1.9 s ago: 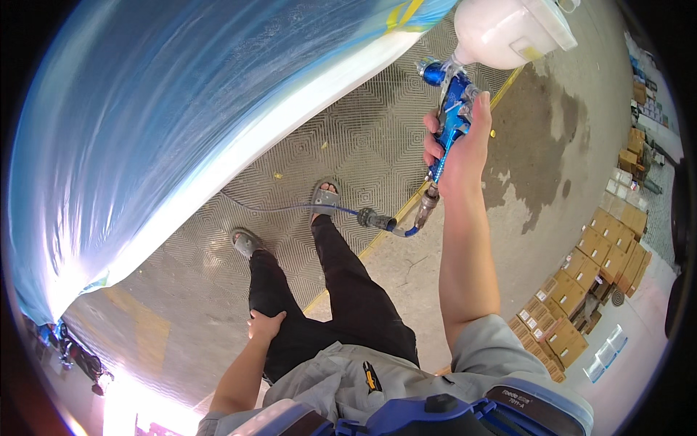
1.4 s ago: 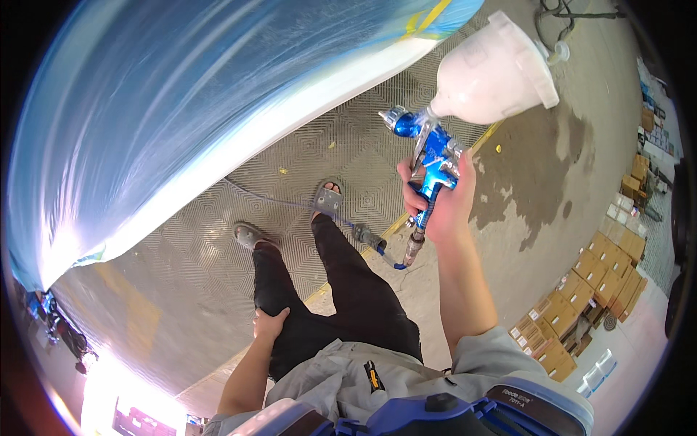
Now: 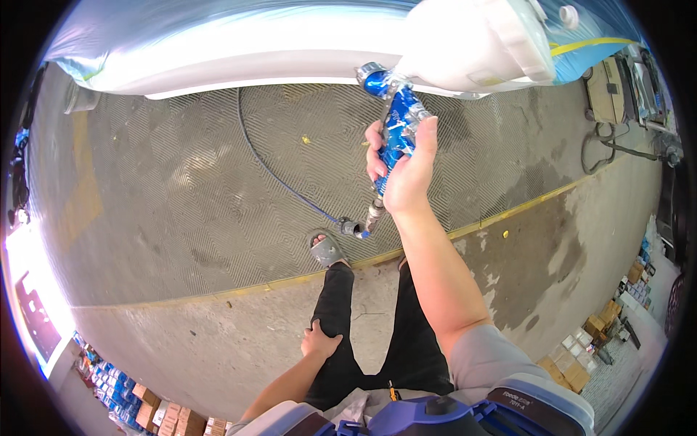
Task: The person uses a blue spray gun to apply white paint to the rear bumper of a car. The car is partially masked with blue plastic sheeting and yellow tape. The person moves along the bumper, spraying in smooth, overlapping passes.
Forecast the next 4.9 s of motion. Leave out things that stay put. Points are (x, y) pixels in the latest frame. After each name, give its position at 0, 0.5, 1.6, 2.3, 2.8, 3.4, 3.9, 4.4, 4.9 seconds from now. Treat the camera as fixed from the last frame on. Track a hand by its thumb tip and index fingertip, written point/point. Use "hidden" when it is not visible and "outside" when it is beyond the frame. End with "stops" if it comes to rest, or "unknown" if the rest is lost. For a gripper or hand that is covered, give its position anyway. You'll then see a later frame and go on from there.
blue spray gun with white paint cup: (403, 104) (511, 125) (551, 195) (521, 188) (490, 160) (501, 143) (510, 157) (500, 153) (463, 157)
blue air hose with inline filter: (292, 192) (353, 164) (447, 198) (408, 174) (406, 158) (416, 192) (420, 200) (419, 195) (388, 192)
left hand: (341, 339)/(313, 320) (346, 338)/(321, 322) (467, 360)/(448, 358) (445, 268)/(442, 249) (439, 195)/(444, 194) (437, 147)/(448, 134) (449, 98)/(477, 84) (402, 86)/(431, 79) (401, 178)/(403, 167)
right hand: (438, 115)/(378, 138) (536, 147)/(484, 146) (569, 209)/(530, 198) (545, 203)/(498, 194) (514, 184)/(471, 161) (516, 151)/(489, 145) (524, 164)/(500, 156) (513, 159)/(490, 149) (479, 162)/(449, 163)

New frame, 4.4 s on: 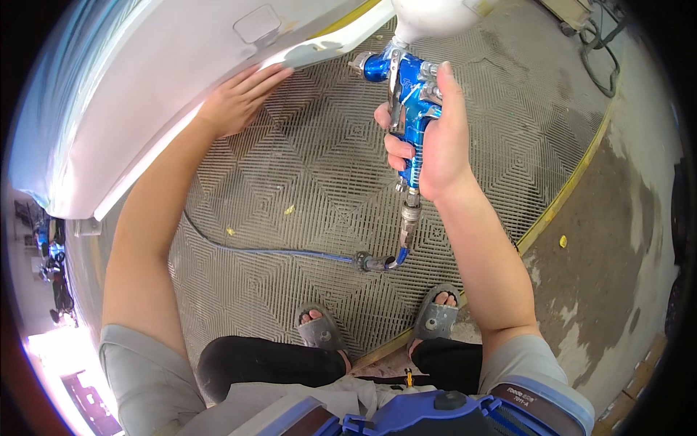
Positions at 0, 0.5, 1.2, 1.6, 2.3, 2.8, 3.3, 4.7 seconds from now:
blue spray gun with white paint cup: (412, 76) (318, 132) (325, 111) (324, 97) (321, 75) (343, 54) (301, 102) (333, 93)
blue air hose with inline filter: (272, 252) (207, 262) (184, 310) (180, 297) (203, 258) (204, 257) (208, 256) (225, 251)
left hand: (258, 109)/(282, 75) (297, 234)/(300, 216) (337, 257)/(345, 243) (324, 236)/(335, 223) (356, 269)/(341, 275) (373, 297)/(349, 296) stops
right hand: (447, 67)/(389, 87) (359, 118)/(306, 161) (393, 102)/(294, 172) (379, 88)/(288, 152) (371, 78)/(312, 121) (396, 51)/(332, 103) (350, 87)/(303, 145) (372, 84)/(323, 128)

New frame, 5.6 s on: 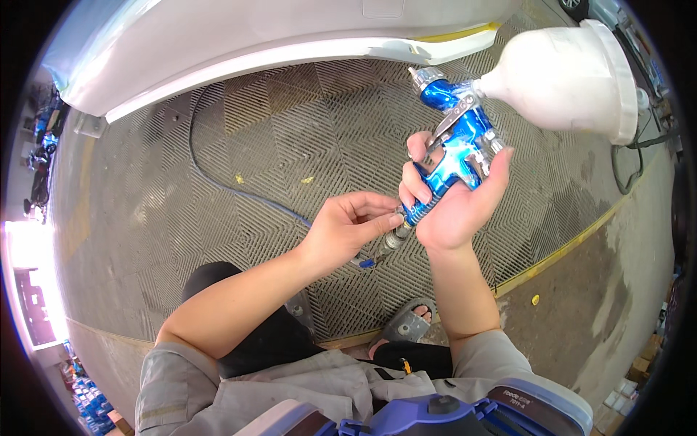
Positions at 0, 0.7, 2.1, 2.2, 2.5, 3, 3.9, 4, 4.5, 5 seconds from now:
blue spray gun with white paint cup: (466, 122) (505, 83) (516, 95) (511, 93) (478, 96) (505, 99) (446, 105) (434, 103) (442, 98) (382, 100)
blue air hose with inline filter: (251, 196) (261, 185) (308, 185) (309, 185) (308, 188) (302, 189) (304, 187) (300, 188) (285, 181) (273, 183)
left hand: (393, 218)/(399, 206) (384, 201)/(389, 185) (378, 259)/(365, 255) (378, 261)/(365, 256) (379, 268)/(365, 263) (377, 272)/(361, 267) (377, 276)/(363, 270) (376, 276)/(362, 271) (370, 282)/(355, 274) (365, 290)/(350, 282)
right hand: (514, 146)/(436, 137) (540, 109)/(467, 104) (547, 107)/(491, 111) (543, 107)/(488, 112) (515, 109)/(457, 121) (535, 112)/(483, 108) (480, 109)/(427, 123) (471, 105)/(418, 121) (474, 109)/(421, 122) (418, 101)/(365, 127)

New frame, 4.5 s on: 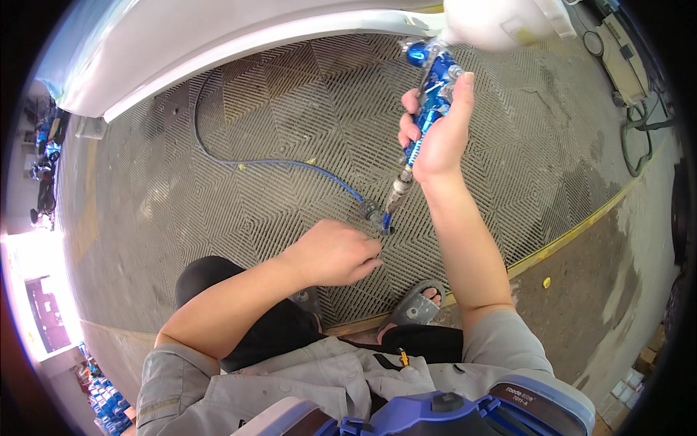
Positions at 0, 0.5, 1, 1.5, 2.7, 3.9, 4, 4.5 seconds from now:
blue spray gun with white paint cup: (440, 68) (375, 72) (432, 86) (403, 90) (422, 96) (437, 95) (449, 96) (457, 94)
blue air hose with inline filter: (279, 162) (265, 165) (270, 164) (266, 163) (225, 239) (227, 234) (228, 232) (235, 227)
left hand: (373, 264)/(358, 257) (368, 274)/(353, 265) (368, 279)/(353, 269) (357, 262)/(344, 234) (327, 225)/(315, 227) (329, 237)/(320, 235) (336, 236)/(326, 234) (345, 234)/(333, 232)
right hand: (475, 77)/(419, 93) (413, 70)/(359, 101) (460, 97)/(405, 104) (450, 96)/(378, 116) (449, 111)/(396, 117) (467, 107)/(410, 105) (476, 107)/(425, 110) (483, 107)/(432, 112)

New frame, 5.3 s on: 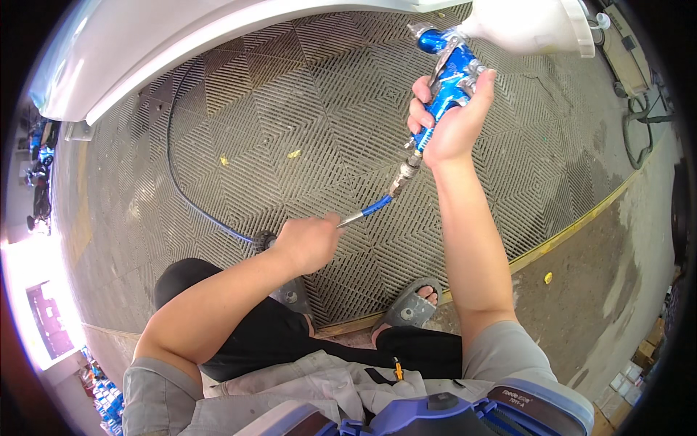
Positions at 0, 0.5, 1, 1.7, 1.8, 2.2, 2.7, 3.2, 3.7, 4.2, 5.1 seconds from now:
blue spray gun with white paint cup: (457, 61) (461, 47) (487, 51) (565, 99) (565, 98) (556, 95) (506, 61) (480, 51) (469, 95) (503, 149) (489, 117)
blue air hose with inline filter: (220, 225) (222, 213) (225, 207) (238, 216) (239, 215) (236, 219) (236, 218) (234, 203) (232, 193) (247, 186) (259, 198)
left hand: (339, 234)/(325, 231) (351, 241)/(338, 233) (354, 237)/(340, 230) (365, 237)/(358, 227) (365, 237)/(357, 226) (362, 239)/(354, 229) (362, 240)/(354, 231) (355, 241)/(349, 230) (404, 178)/(415, 172) (443, 197)/(451, 213) (428, 199)/(436, 201)
right hand: (492, 70)/(431, 82) (498, 56)/(436, 79) (516, 62)/(459, 65) (600, 131)/(547, 37) (602, 130)/(547, 33) (599, 129)/(540, 35) (570, 91)/(448, 33) (496, 60)/(443, 60) (489, 94)/(448, 112) (519, 154)/(488, 154) (530, 135)/(464, 118)

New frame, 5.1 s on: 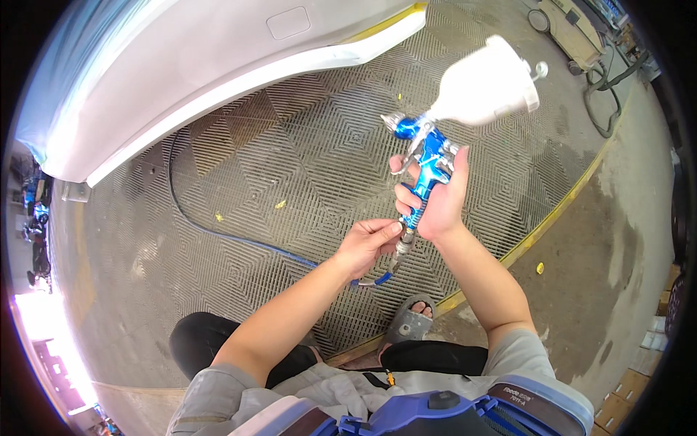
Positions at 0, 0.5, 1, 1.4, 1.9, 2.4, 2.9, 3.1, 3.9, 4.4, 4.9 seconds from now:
blue spray gun with white paint cup: (432, 142) (421, 109) (416, 101) (416, 82) (406, 82) (427, 74) (420, 93) (435, 82) (443, 76) (431, 106) (441, 107)
blue air hose with inline filter: (255, 243) (265, 237) (272, 226) (273, 225) (277, 225) (280, 218) (281, 216) (281, 217) (284, 208) (295, 206) (267, 263)
left hand: (396, 223)/(405, 224) (387, 205)/(397, 199) (387, 196)/(398, 194) (381, 183)/(392, 177) (334, 316)/(338, 296) (218, 384)/(222, 367) (216, 376)/(223, 360) (215, 375)/(222, 360) (213, 377)/(222, 363) (225, 345)/(223, 333) (368, 265)/(349, 264)
right hand: (468, 147)/(409, 150) (465, 113)/(398, 140) (458, 101)/(401, 126) (450, 84)/(400, 101) (440, 73)/(391, 98) (454, 72)/(409, 88) (454, 89)/(409, 111) (462, 83)/(418, 98) (469, 79)/(429, 93) (465, 107)/(409, 112) (465, 111)/(422, 118)

